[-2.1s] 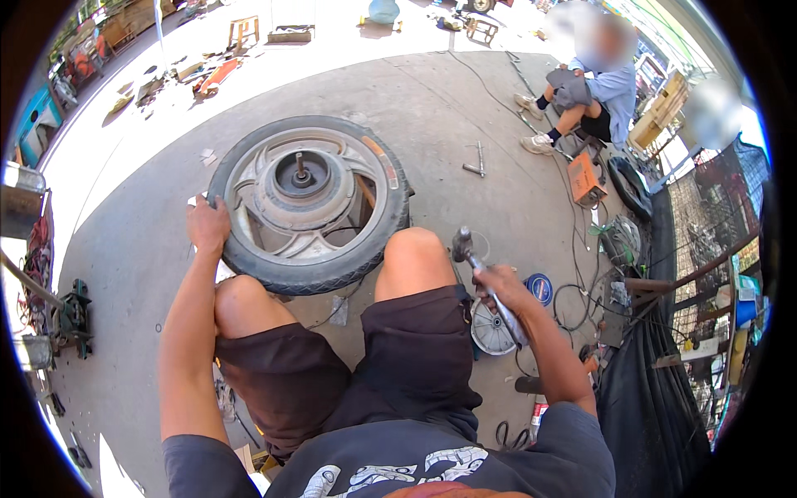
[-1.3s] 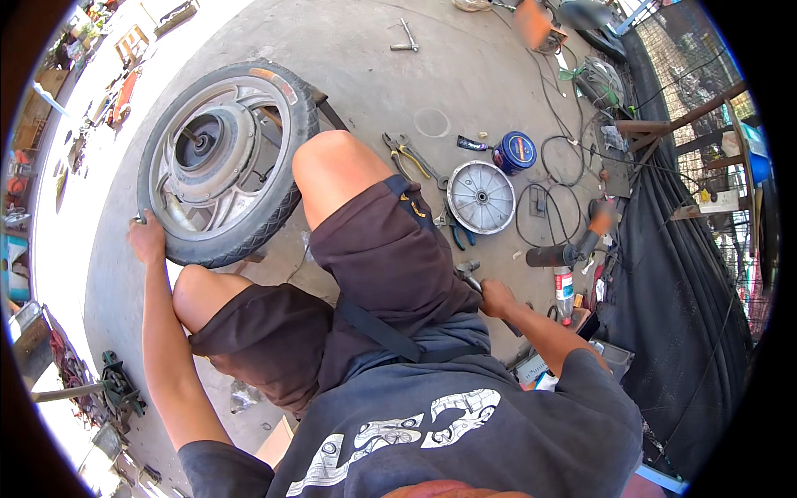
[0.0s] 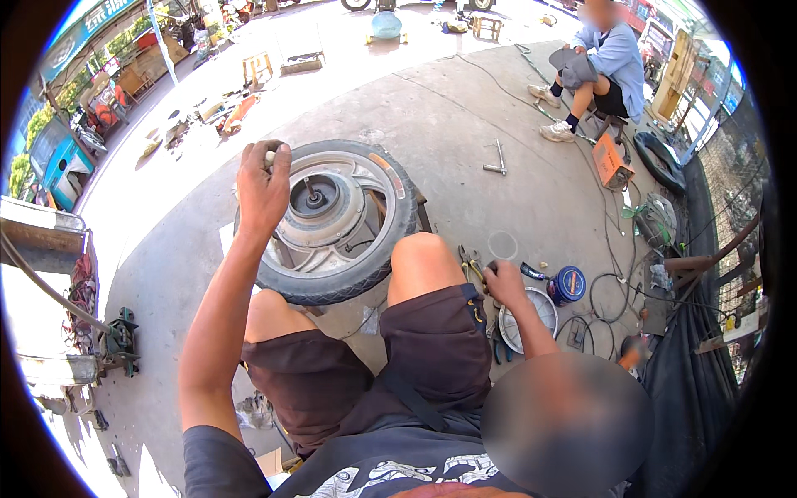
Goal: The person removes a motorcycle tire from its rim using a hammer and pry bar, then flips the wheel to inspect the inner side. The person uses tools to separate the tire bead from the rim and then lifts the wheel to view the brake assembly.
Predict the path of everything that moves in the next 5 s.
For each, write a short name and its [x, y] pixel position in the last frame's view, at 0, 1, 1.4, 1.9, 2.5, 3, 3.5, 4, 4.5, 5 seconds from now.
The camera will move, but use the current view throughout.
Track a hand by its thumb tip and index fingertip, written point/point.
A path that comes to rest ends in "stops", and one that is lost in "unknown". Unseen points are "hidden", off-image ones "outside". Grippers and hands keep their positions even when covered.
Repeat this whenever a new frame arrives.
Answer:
small screwdriver: [269, 159] [324, 163] [328, 175] [350, 175] [353, 178] [357, 180] stops
left hand: [282, 147]/[279, 148] [312, 133]/[327, 154] [315, 141]/[332, 165] [339, 146]/[352, 166] [343, 151]/[354, 171] [346, 154]/[358, 173] [361, 156]/[369, 170] [347, 157]/[358, 177] [353, 152]/[354, 175] [346, 159]/[360, 175]
right hand: [483, 269]/[487, 275] [381, 190]/[402, 167] [381, 189]/[402, 166] [384, 189]/[403, 167] [384, 190]/[403, 166] stops

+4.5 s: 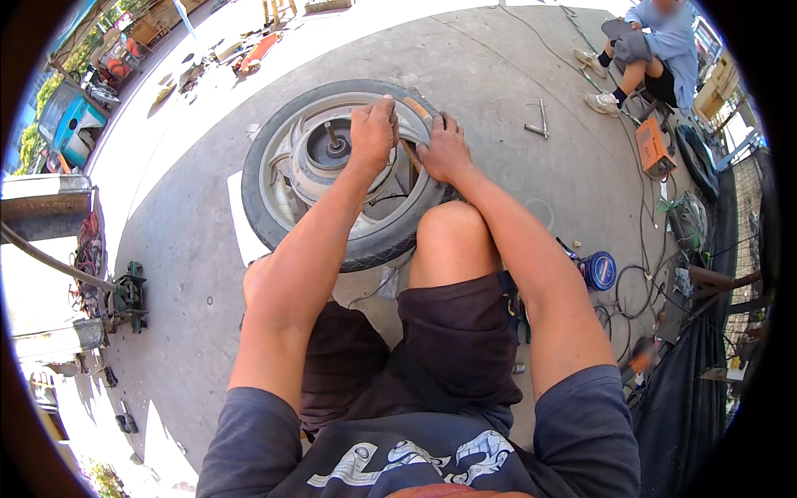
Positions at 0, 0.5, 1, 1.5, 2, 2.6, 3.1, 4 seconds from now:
small screwdriver: [395, 127] [394, 129] [396, 131] [397, 132] [397, 132] [396, 136] [387, 129] [353, 164]
left hand: [387, 94]/[387, 121] [378, 102]/[394, 122] [386, 96]/[396, 125] [389, 99]/[398, 125] [391, 98]/[390, 125] [394, 102]/[395, 130] [377, 86]/[379, 120] [342, 123]/[344, 157]

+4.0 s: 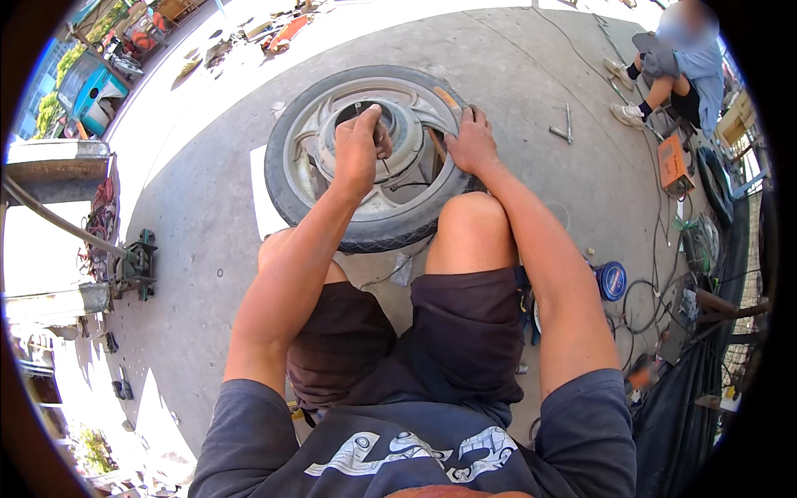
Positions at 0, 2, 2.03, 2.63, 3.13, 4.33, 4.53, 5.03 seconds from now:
small screwdriver: [380, 147] [380, 146] [380, 146] [376, 148] [378, 146] [381, 145] [389, 136] [336, 131]
left hand: [373, 106]/[372, 139] [362, 106]/[371, 135] [363, 105]/[370, 134] [368, 108]/[371, 134] [368, 113]/[380, 133] [387, 110]/[379, 139] [379, 99]/[386, 134] [322, 86]/[324, 117]

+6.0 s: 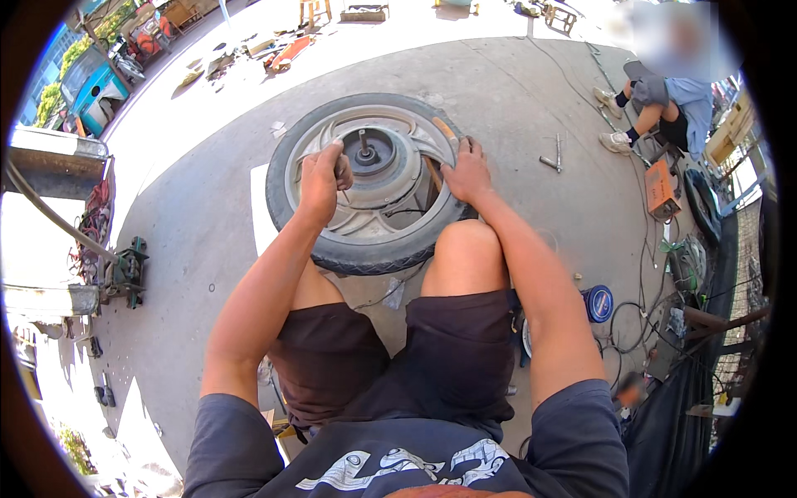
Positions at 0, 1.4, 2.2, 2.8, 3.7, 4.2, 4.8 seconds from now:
small screwdriver: [342, 182] [343, 181] [348, 183] [347, 179] [308, 153] [310, 159] [317, 152]
left hand: [335, 141]/[333, 171] [343, 143]/[340, 166] [340, 140]/[341, 164] [343, 145]/[352, 163] [296, 123]/[303, 141] [297, 129]/[304, 144] [307, 125]/[317, 138]

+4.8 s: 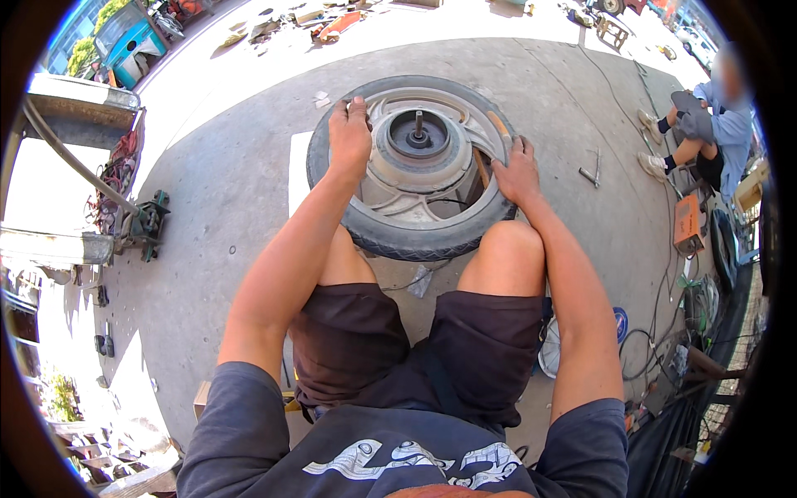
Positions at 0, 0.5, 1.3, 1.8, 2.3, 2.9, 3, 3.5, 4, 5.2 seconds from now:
small screwdriver: [366, 127] [371, 126] [370, 124] [366, 133] [369, 120] [357, 108] [357, 109] [362, 111] [361, 112] [370, 106]
left hand: [359, 98]/[368, 113] [363, 92]/[360, 115] [360, 93]/[361, 118] [369, 94]/[353, 117] [357, 86]/[362, 114] [340, 75]/[351, 95] [340, 74]/[349, 95] [347, 76]/[359, 99] [352, 73]/[361, 94] [357, 74]/[366, 89]

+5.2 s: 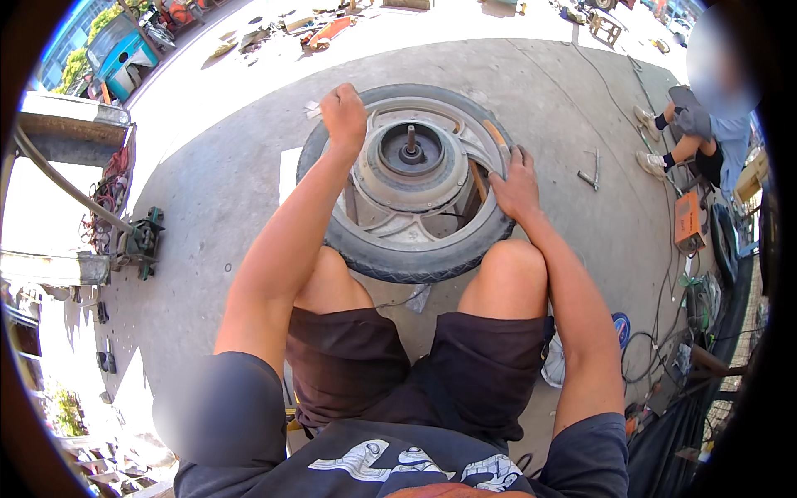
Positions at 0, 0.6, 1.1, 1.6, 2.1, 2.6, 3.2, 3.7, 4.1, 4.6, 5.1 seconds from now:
small screwdriver: [361, 120] [355, 123] [358, 122] [361, 116] [357, 120] [362, 116] [359, 122] [357, 122] [352, 121] [375, 102] [375, 106]
left hand: [346, 86]/[357, 102] [356, 87]/[360, 100] [352, 88]/[355, 107] [354, 86]/[364, 104] [351, 86]/[352, 106] [352, 87]/[360, 107] [351, 88]/[353, 106] [349, 89]/[356, 107] [346, 91]/[352, 103] [366, 73]/[371, 86] [364, 74]/[372, 87]

